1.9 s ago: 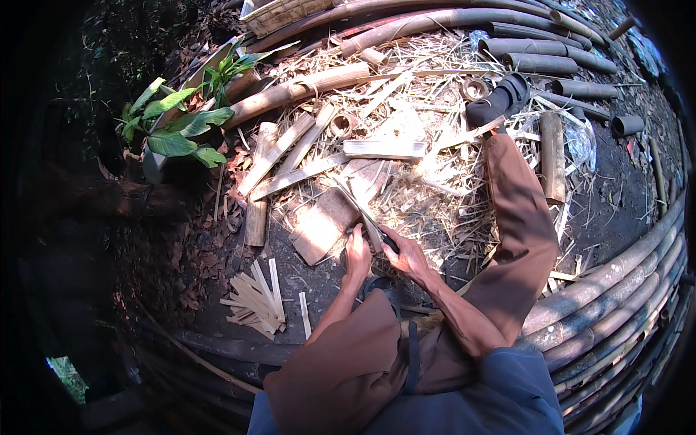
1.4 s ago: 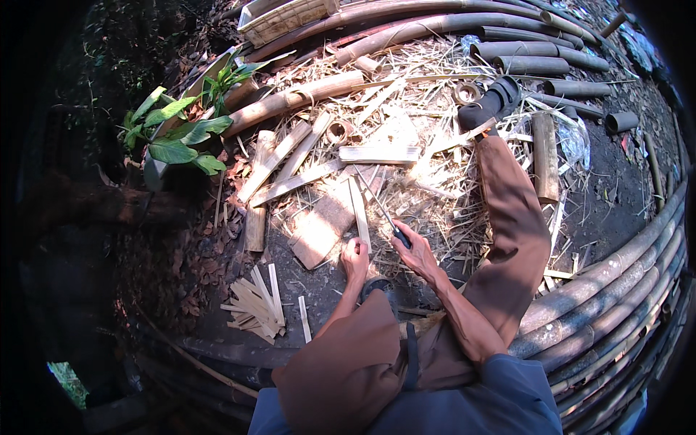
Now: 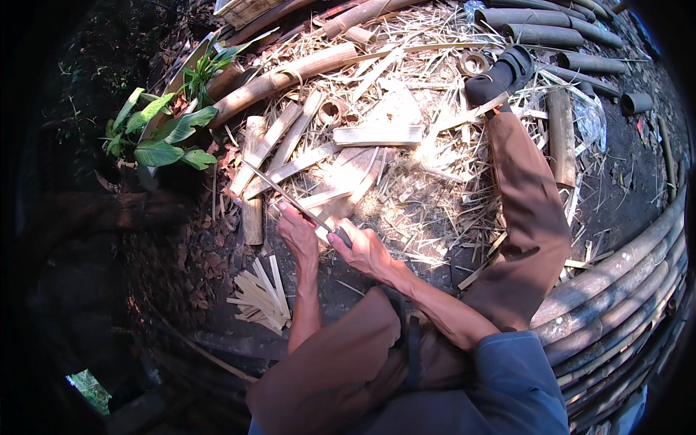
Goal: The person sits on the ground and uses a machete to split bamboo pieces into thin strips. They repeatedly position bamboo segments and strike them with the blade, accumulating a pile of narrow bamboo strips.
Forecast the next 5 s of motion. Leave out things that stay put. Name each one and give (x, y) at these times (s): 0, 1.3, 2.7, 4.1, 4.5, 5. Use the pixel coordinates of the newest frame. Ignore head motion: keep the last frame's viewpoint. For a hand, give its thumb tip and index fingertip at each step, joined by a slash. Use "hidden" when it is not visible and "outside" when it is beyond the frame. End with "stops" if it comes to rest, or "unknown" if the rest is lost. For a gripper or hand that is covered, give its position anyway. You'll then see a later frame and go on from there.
machete with black handle: (296, 203) (356, 205) (348, 190) (353, 188) (338, 183) (322, 243)
flat bamboo slat: (320, 199) (315, 198) (313, 203) (324, 196) (311, 230) (316, 265)
left hand: (280, 202)/(307, 218) (286, 194)/(302, 207) (270, 206)/(291, 211) (319, 190)/(301, 176) (319, 219)/(318, 211) (330, 262)/(331, 241)
right hand: (332, 240)/(339, 229) (370, 228)/(377, 231) (363, 217)/(367, 224) (372, 214)/(377, 224) (377, 217)/(383, 203) (380, 200)/(389, 192)

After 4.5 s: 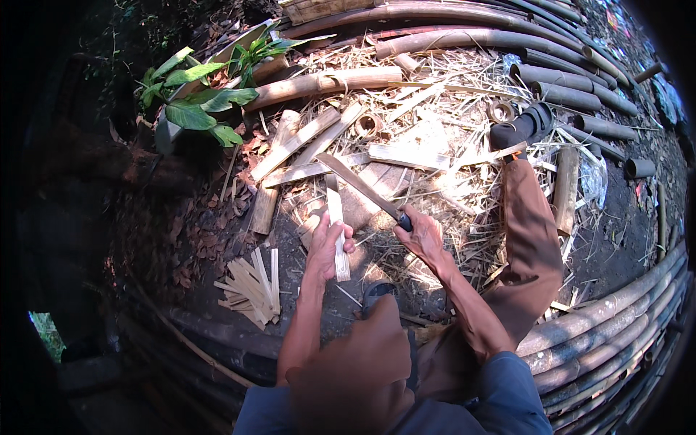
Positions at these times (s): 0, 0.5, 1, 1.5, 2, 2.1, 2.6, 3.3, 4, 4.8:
machete with black handle: (367, 191) (339, 244) (431, 140) (414, 210) (392, 176) (387, 183) (370, 189) (371, 188) (360, 178) (377, 211)
flat bamboo slat: (337, 226) (342, 257) (334, 254) (343, 195) (350, 187) (355, 189) (369, 200) (372, 201) (369, 198) (349, 210)
left hand: (342, 220)/(342, 213) (351, 259)/(353, 241) (342, 260)/(340, 238) (338, 191)/(332, 176) (364, 186)/(360, 178) (366, 189)/(364, 183) (373, 210)/(363, 188) (374, 211)/(363, 188) (372, 204)/(372, 198) (324, 208)/(336, 219)
right hand: (395, 230)/(403, 218) (402, 215)/(412, 209) (442, 187)/(448, 192) (419, 253)/(427, 260) (394, 235)/(403, 201) (394, 226)/(398, 199) (384, 212)/(378, 227) (383, 217)/(373, 221) (372, 220)/(371, 200) (386, 237)/(393, 252)

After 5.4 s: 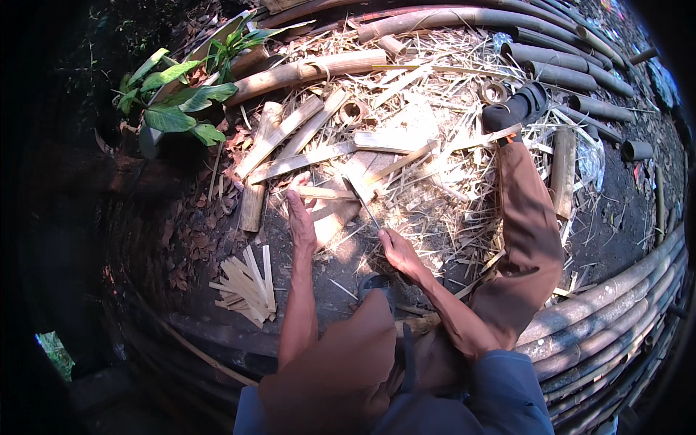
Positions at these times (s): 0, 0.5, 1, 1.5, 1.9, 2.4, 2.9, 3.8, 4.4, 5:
machete with black handle: (365, 208) (357, 186) (349, 189) (342, 181) (337, 177) (336, 181) (297, 196) (334, 204) (351, 198) (351, 209)
flat bamboo slat: (324, 194) (350, 200) (355, 200) (352, 200) (352, 196) (355, 198) (328, 235) (329, 215) (354, 191) (339, 189)
left hand: (287, 192)/(299, 183) (354, 205)/(350, 195) (356, 209)/(344, 186) (359, 205)/(356, 189) (359, 203)/(357, 189) (371, 220)/(346, 194) (326, 248)/(320, 236) (292, 206)/(309, 222) (347, 216)/(275, 184) (348, 181)/(326, 158)
right hand: (380, 233)/(382, 232) (374, 218)/(368, 228) (367, 217)/(365, 232) (362, 221)/(357, 209) (362, 220)/(359, 201) (360, 221)/(358, 203) (338, 237)/(347, 205) (345, 245)/(355, 229) (366, 229)/(374, 230) (364, 235)/(371, 236)

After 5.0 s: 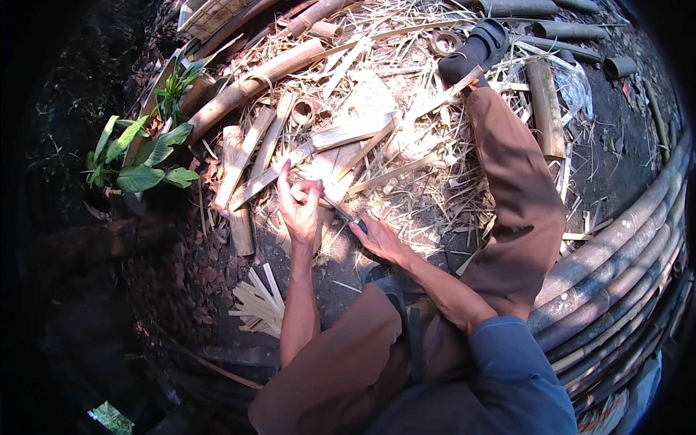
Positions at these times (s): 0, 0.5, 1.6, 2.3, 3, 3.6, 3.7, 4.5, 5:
machete with black handle: (334, 204) (366, 232) (362, 204) (338, 210) (345, 208) (337, 158) (353, 133) (330, 195) (343, 152)
flat bamboo slat: (308, 192) (321, 218) (298, 205) (296, 213) (286, 202) (316, 233) (311, 235) (295, 215) (324, 239)
thin bamboo strip: (389, 175) (404, 168) (418, 105) stops
left hand: (314, 181)/(286, 165) (385, 181)/(383, 172) (260, 216)/(267, 204) (262, 222)/(279, 219) (310, 200)/(310, 196) (324, 271)/(332, 256) (321, 275)/(328, 260) (307, 229)/(309, 220) (326, 257)/(335, 239)
right hand: (353, 228)/(363, 226) (357, 234)/(366, 228) (381, 233)/(394, 234) (360, 236)/(372, 238) (367, 244)/(379, 239) (382, 182)/(391, 176) (393, 171)/(404, 164) (376, 223)/(383, 212) (376, 191)/(380, 168)

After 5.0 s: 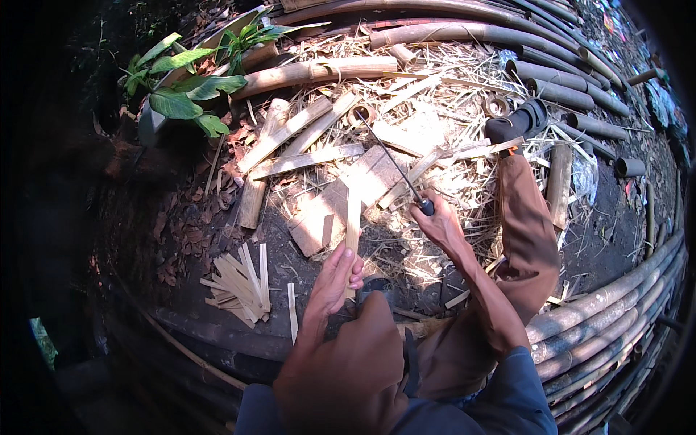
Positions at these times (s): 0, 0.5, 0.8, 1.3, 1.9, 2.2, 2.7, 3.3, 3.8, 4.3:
machete with black handle: (395, 164) (386, 166) (398, 165) (435, 192) (400, 179) (400, 192) (369, 218) (362, 217) (370, 214) (344, 211)
flat bamboo slat: (352, 234) (374, 213) (378, 220) (314, 227) (351, 221) (313, 203) (331, 187) (332, 195) (251, 259) (328, 236)
left hand: (351, 250)/(360, 238) (362, 248)/(359, 245) (372, 247)/(375, 253) (319, 232)/(328, 234) (345, 243)/(358, 234) (328, 204)/(329, 199) (308, 186)/(307, 185) (303, 197)/(306, 198) (245, 253)/(240, 262) (299, 218)/(300, 226)
right hand: (414, 207)/(419, 190) (369, 211)/(371, 217) (381, 211)/(383, 222) (431, 249)/(444, 219) (420, 224)/(430, 221) (415, 237)/(424, 241) (386, 247)/(393, 247) (381, 240)/(391, 249) (389, 240)/(395, 246) (354, 257)/(364, 251)

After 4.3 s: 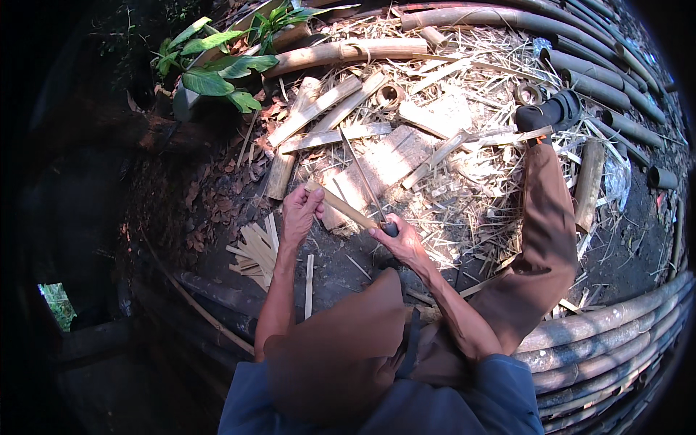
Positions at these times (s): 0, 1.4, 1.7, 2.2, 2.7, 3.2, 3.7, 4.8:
machete with black handle: (368, 185) (406, 188) (397, 200) (406, 212) (428, 182) (389, 192) (361, 199) (364, 202)
flat bamboo slat: (341, 206) (273, 241) (271, 247) stops
flat bamboo slat: (434, 160) (434, 160) (452, 147) (392, 149) (355, 221) (347, 195) (355, 188) (363, 173)
thin bamboo strip: (487, 135) (487, 135) (487, 135) (377, 71) (358, 108) stops
left hand: (321, 188)/(322, 196) (277, 216)/(268, 210) (443, 154)/(439, 137) (388, 104)/(391, 109) (334, 201)/(359, 208) (322, 199)/(320, 193) (326, 185)/(332, 185) (358, 202)/(363, 196)
right hand: (372, 231)/(385, 227) (409, 224)/(422, 230) (401, 232)/(414, 233) (405, 230)/(414, 234) (426, 220)/(433, 223) (399, 232)/(409, 230) (381, 235)/(392, 240) (398, 234)/(409, 224)

